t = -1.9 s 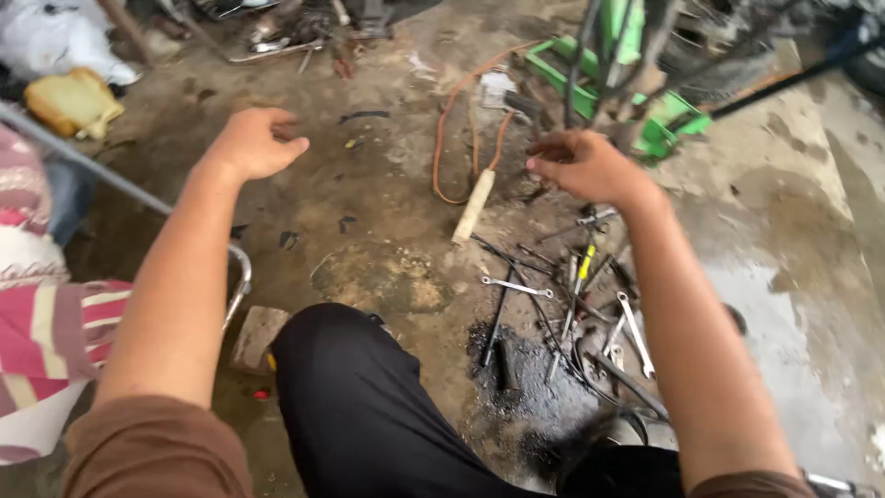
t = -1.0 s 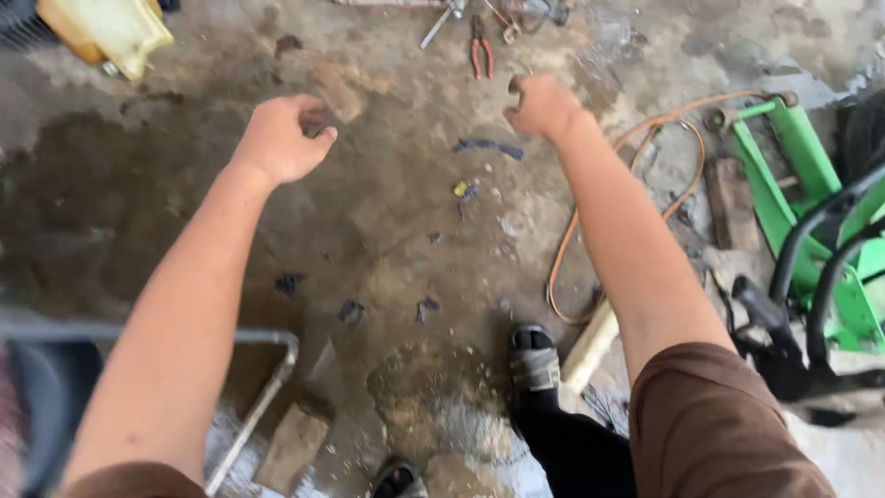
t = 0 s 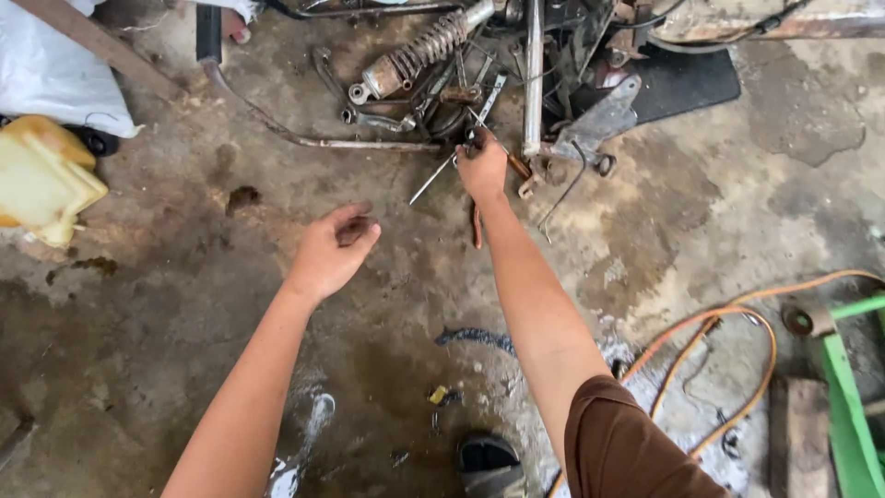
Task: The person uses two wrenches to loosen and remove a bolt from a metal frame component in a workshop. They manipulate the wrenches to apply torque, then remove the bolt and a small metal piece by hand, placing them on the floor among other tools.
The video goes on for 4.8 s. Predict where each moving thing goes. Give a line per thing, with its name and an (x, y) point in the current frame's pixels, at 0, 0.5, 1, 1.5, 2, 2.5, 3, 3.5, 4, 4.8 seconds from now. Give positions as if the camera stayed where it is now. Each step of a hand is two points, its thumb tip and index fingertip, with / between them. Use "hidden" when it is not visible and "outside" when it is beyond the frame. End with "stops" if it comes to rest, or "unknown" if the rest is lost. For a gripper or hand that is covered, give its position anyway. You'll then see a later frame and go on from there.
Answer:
long silver offset ring wrench: (473, 142) (495, 184) (401, 229) (380, 250) (379, 340) outside outside outside outside hidden
long silver offset ring wrench: (487, 108) (487, 108) (480, 118) (468, 142) (490, 236) (452, 495) outside outside outside outside
left hand: (375, 229)/(368, 207) (445, 224)/(396, 169) (398, 260)/(399, 272) (359, 253)/(400, 267) (341, 344)/(406, 354) outside outside outside outside unknown
right hand: (460, 146)/(474, 132) (475, 178)/(486, 173) (455, 140)/(464, 151) (458, 159)/(453, 170) (488, 246)/(486, 267) outside outside outside outside outside

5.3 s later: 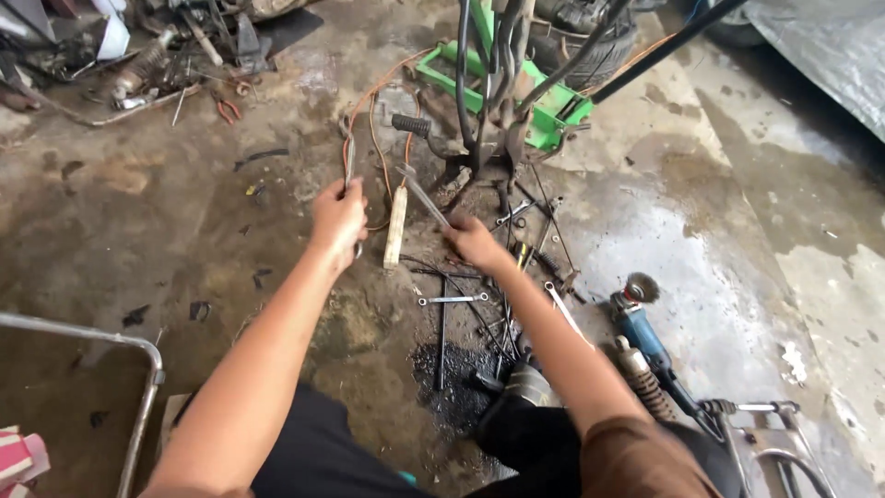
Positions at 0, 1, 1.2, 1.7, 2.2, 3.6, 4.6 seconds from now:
long silver offset ring wrench: (348, 183) (330, 175) (327, 176) (318, 186) (331, 194) (463, 231) (454, 204)
long silver offset ring wrench: (431, 206) (456, 201) (459, 192) (462, 181) (470, 195) (423, 333) (423, 333)
left hand: (356, 180)/(362, 185) (332, 174)/(348, 174) (331, 175)/(345, 173) (323, 184)/(338, 183) (333, 193)/(348, 192) (467, 234)/(454, 217) (452, 214)/(454, 199)
right hand: (440, 232)/(441, 236) (460, 210)/(455, 212) (458, 201)/(457, 200) (463, 178)/(461, 177) (477, 200)/(479, 205) (494, 257)/(497, 252) (514, 263)/(519, 261)

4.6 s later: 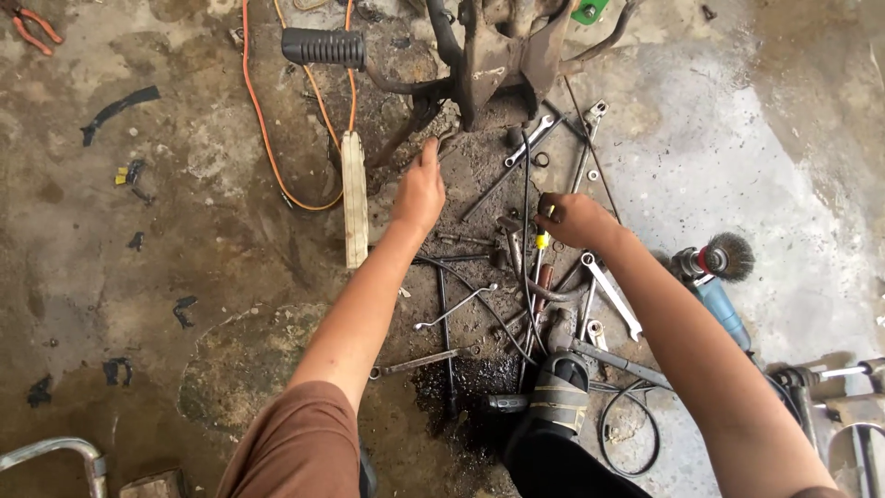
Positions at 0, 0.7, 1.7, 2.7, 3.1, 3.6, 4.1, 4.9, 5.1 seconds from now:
long silver offset ring wrench: (437, 152) (438, 152) (448, 176) (448, 200) (450, 182) (442, 184) (450, 177) (437, 198) (442, 192)
left hand: (437, 170)/(437, 144) (457, 136)/(461, 147) (453, 178)/(447, 134) (456, 147)/(446, 137) (456, 138)/(453, 119) (458, 133)/(458, 137) (456, 135)/(449, 123) (453, 132)/(450, 136) (452, 123)/(444, 116)
right hand: (535, 227)/(542, 216) (540, 204)/(544, 207) (438, 239)/(444, 220) (441, 239)/(448, 244) (437, 230)/(441, 231) (432, 176)/(439, 200) (450, 211)/(454, 209) (423, 222)/(425, 239) (430, 237)/(437, 242)

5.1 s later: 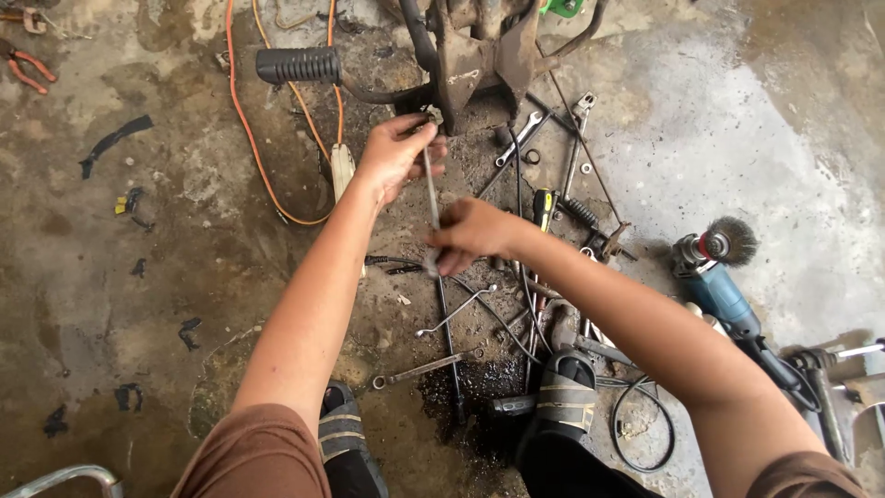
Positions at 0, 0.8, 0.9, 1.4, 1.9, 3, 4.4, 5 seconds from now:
long silver offset ring wrench: (431, 194) (436, 185) (434, 186) (412, 177) (442, 183) (435, 190) (425, 197) (369, 190)
small silver double ring wrench: (456, 310) (456, 310) (456, 310) (456, 310) (456, 310) (555, 161) (612, 118) (681, 230)
left hand: (436, 124)/(429, 118) (440, 135)/(436, 119) (441, 136)/(437, 122) (434, 133)/(431, 133) (440, 133)/(431, 119) (437, 132)/(440, 124) (431, 128)/(433, 126) (403, 133)/(405, 138)
right hand: (422, 239)/(431, 244) (435, 221)/(435, 217) (429, 214)/(432, 211) (396, 176)/(402, 202) (444, 221)/(448, 228) (557, 170)/(539, 187) (566, 126)/(561, 164) (630, 238)/(635, 238)

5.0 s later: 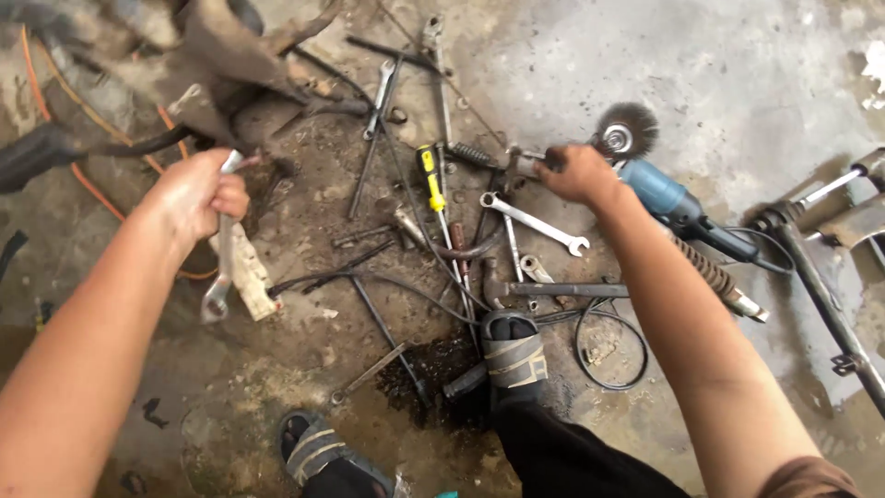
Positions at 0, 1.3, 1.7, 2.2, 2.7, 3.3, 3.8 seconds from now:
long silver offset ring wrench: (225, 235) (254, 233) (277, 236) (272, 232) (275, 234) (258, 239) (280, 236)
small silver double ring wrench: (542, 159) (548, 226) stops
silver combination wrench: (535, 224) (517, 215) (544, 191) (331, 118) (315, 118) (327, 119) (359, 155)
left hand: (234, 160)/(235, 166) (217, 144)/(228, 171) (213, 149)/(233, 183) (226, 148)/(236, 184) (231, 145)/(242, 179) (227, 150)/(240, 177) (239, 160)/(253, 190)
right hand: (534, 166)/(546, 159) (519, 228)/(511, 196) (530, 169)/(521, 164) (335, 126)/(330, 103) (331, 139)/(328, 101) (348, 141)/(326, 112) (354, 151)/(361, 148)

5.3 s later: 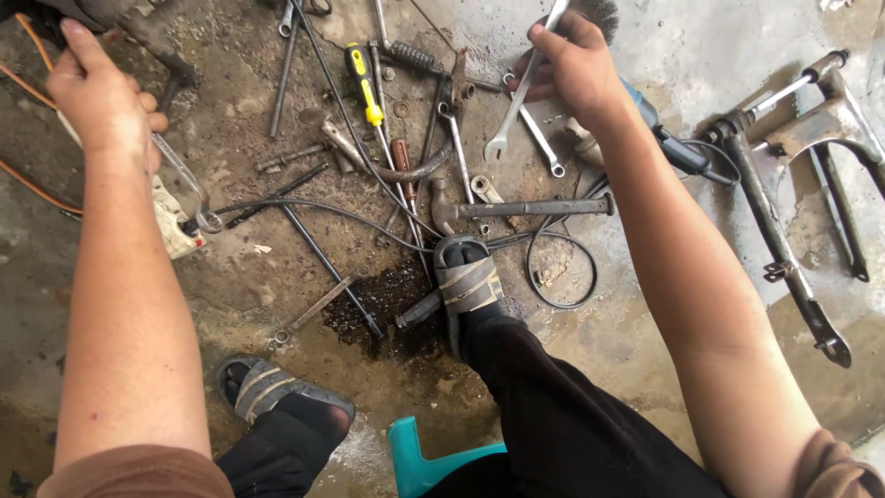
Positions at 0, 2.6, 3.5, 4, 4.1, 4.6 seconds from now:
long silver offset ring wrench: (315, 308) (336, 272) (266, 39) (267, 16) (267, 14) outside
silver combination wrench: (530, 72) (456, 105) stops
right hand: (532, 31)/(541, 37) (376, 276)/(367, 259) (313, 74)/(307, 69) (326, 84)/(311, 48) (324, 86)/(306, 43) (264, 28)/(273, 6)

